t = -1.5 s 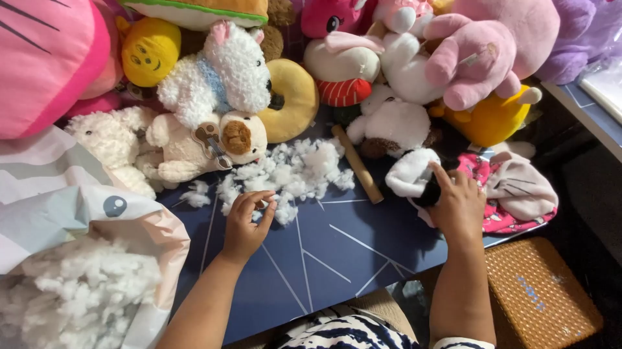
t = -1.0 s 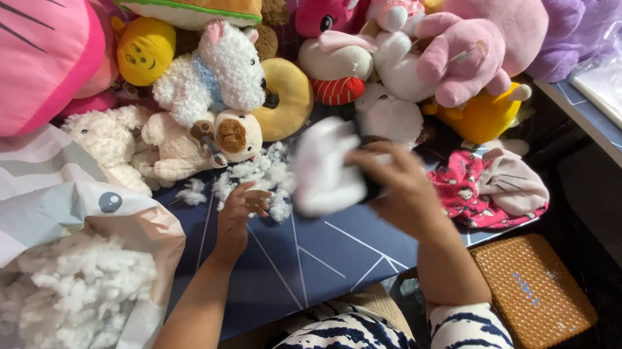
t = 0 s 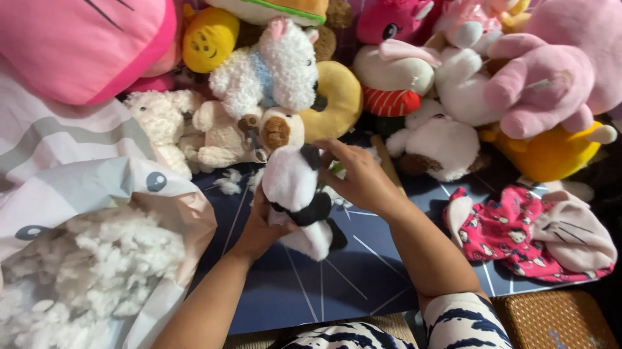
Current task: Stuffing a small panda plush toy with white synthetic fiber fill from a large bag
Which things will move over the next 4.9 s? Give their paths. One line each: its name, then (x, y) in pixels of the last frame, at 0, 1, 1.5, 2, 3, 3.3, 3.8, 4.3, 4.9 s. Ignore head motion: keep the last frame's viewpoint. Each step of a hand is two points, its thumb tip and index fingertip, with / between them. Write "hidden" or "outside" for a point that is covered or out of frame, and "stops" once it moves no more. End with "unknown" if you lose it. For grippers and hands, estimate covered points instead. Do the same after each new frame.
small black and white panda plush: (299, 201) (273, 189) (290, 197) (299, 200) (295, 205) (298, 201) (304, 204) (290, 205) (301, 192)
left hand: (297, 226)/(272, 173) (262, 189)/(243, 179) (277, 191)/(258, 179) (280, 189)/(268, 200) (283, 191)/(274, 211) (267, 184)/(266, 205) (274, 189)/(274, 207) (256, 183)/(260, 199) (300, 206)/(280, 171)
right hand: (321, 171)/(309, 142) (301, 173)/(294, 161) (348, 180)/(342, 161) (331, 163)/(338, 146) (296, 196)/(290, 201) (304, 201)/(297, 179) (297, 211)/(293, 209) (282, 222)/(281, 204) (297, 179)/(306, 173)

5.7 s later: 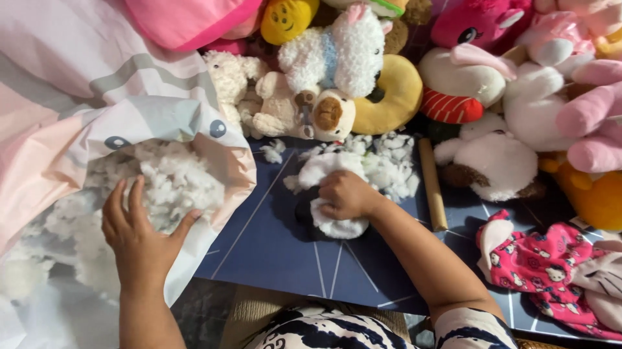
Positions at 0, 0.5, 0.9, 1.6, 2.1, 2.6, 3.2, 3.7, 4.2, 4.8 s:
small black and white panda plush: (330, 196) (330, 202) (329, 200) (337, 223) (339, 197) (340, 196) (339, 195) (341, 195) (343, 213) (341, 204)
clump of white fiber fill: (180, 179) (188, 173) (141, 186) (361, 120) (397, 130) stops
clump of white fiber fill: (87, 247) (87, 247) (87, 247) (87, 247) (87, 247) (87, 247) (93, 226) (215, 224) (372, 133) (350, 140)
left hand: (197, 214)/(140, 181) (195, 197)/(194, 168) (159, 193)/(136, 182) (356, 169)/(351, 111) (230, 215)/(209, 191) (134, 246)/(46, 240) (113, 236)/(90, 229) (221, 232)/(213, 215) (355, 160)/(389, 110) (131, 229)/(95, 209)
right hand: (320, 207)/(333, 203) (316, 215)/(329, 207) (316, 213)/(328, 207) (311, 209)/(313, 190) (319, 204)/(332, 198) (325, 200)/(340, 201) (323, 200)/(340, 199) (322, 203)/(333, 197) (324, 202)/(335, 194) (324, 201)/(339, 199)

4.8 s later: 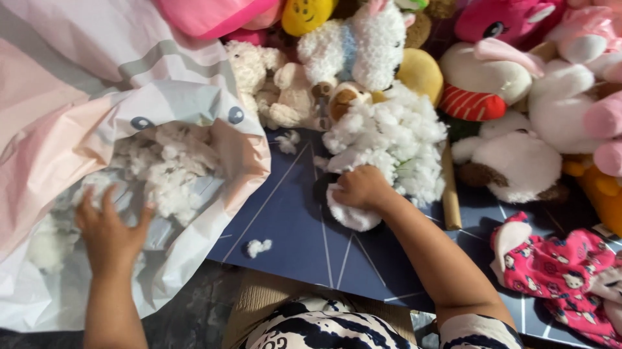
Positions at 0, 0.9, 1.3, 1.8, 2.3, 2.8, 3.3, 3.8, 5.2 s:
clump of white fiber fill: hidden hidden (97, 195) (104, 191) (111, 188) (115, 213) (249, 207) (398, 85) (395, 86)
left hand: (150, 208)/(118, 187) (54, 227)/(40, 263) (82, 189)/(70, 192) (76, 154)/(58, 152) (108, 186)/(85, 179) (121, 222)/(103, 209) (256, 221)/(232, 183) (409, 139)/(411, 74) (154, 271)/(121, 257)

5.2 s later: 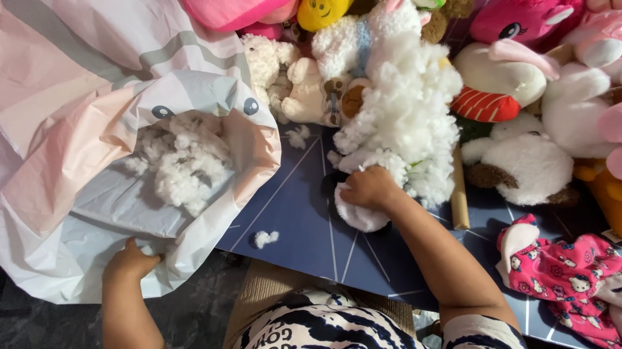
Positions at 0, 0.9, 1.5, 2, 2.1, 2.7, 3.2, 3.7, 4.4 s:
small black and white panda plush: (360, 197) (360, 195) (361, 196) (369, 202) (371, 197) (361, 185) (359, 174) (356, 171) (366, 173)
small clump of white fiber fill: (185, 182) (201, 171) (253, 173) (302, 143) stops
left hand: (163, 255)/(132, 240) (202, 189)/(185, 168) (275, 180)/(257, 155) (367, 152)/(373, 139) (369, 167)/(366, 152) (347, 164)/(348, 140) (335, 163)/(343, 128) (346, 149)/(344, 126) (365, 186)/(357, 175)
right hand: (343, 191)/(359, 197) (341, 193)/(353, 190) (341, 193)/(353, 191) (362, 200)/(364, 192) (370, 195)/(369, 182) (363, 189)/(360, 174) (355, 178)/(352, 167) (356, 173)/(352, 170) (371, 163)/(371, 152)

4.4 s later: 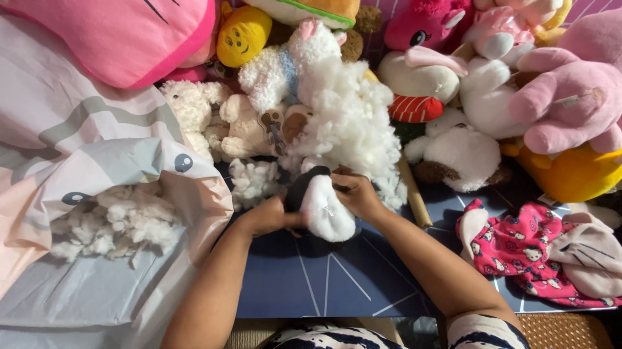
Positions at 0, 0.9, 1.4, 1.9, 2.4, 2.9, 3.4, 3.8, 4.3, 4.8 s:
small black and white panda plush: (323, 201) (322, 198) (318, 203) (315, 202) (317, 198) (303, 194) stops
clump of white fiber fill: (347, 102) (347, 102) (347, 102) (347, 102) (347, 102) (347, 102) (354, 132) (354, 120) (354, 118) (359, 143)
left hand: (323, 217)/(315, 204) (313, 213)/(308, 184) (314, 216)/(313, 193) (316, 215)/(313, 188) (315, 210)/(303, 182) (302, 202)/(297, 181) (302, 199)/(298, 181) (305, 203)/(300, 180) (304, 204)/(298, 181) (309, 205)/(303, 179)
right hand: (326, 188)/(324, 176) (328, 193)/(331, 198) (321, 205)/(326, 206) (320, 209)/(318, 210) (324, 195)/(328, 197) (345, 178)/(367, 172) (333, 190)/(347, 190) (347, 179)/(342, 161) (345, 169)/(355, 147) (327, 199)/(318, 195)

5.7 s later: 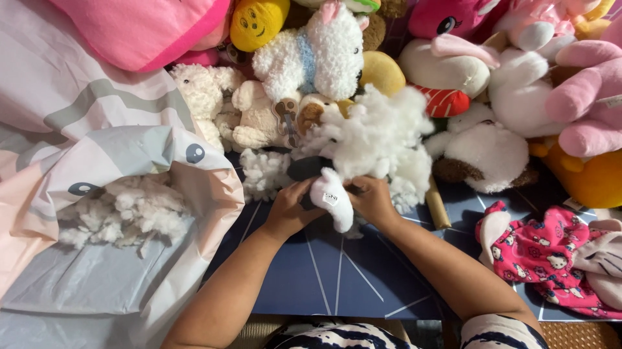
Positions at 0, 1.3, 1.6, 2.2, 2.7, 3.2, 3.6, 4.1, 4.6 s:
left hand: (331, 207)/(323, 178) (326, 201)/(318, 173) (328, 204)/(321, 174) (335, 214)/(329, 180) (334, 217)/(337, 170) (325, 200)/(318, 174) (328, 209)/(322, 185) (323, 201)/(317, 175) (335, 208)/(325, 181)
right hand: (337, 189)/(351, 195) (339, 191)/(328, 190) (335, 202)/(333, 193) (337, 203)/(335, 207) (335, 204)/(335, 195) (331, 202)/(329, 198) (333, 217)/(326, 204) (335, 203)/(325, 206) (322, 215)/(334, 215)

